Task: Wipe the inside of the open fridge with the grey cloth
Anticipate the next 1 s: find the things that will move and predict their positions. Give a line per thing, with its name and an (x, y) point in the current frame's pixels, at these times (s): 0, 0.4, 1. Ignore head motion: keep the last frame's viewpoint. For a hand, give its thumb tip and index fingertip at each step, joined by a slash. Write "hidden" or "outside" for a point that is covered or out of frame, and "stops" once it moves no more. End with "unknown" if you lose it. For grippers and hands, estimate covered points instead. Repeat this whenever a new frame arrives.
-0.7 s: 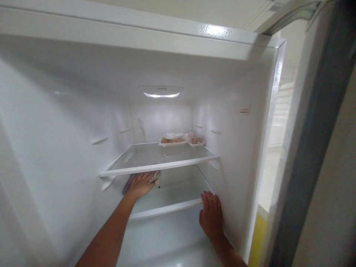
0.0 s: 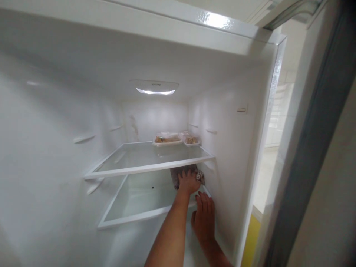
grey cloth: (186, 176) (189, 186) (126, 197)
left hand: (200, 181)/(196, 173) (202, 195)/(201, 184) (138, 212)/(143, 194)

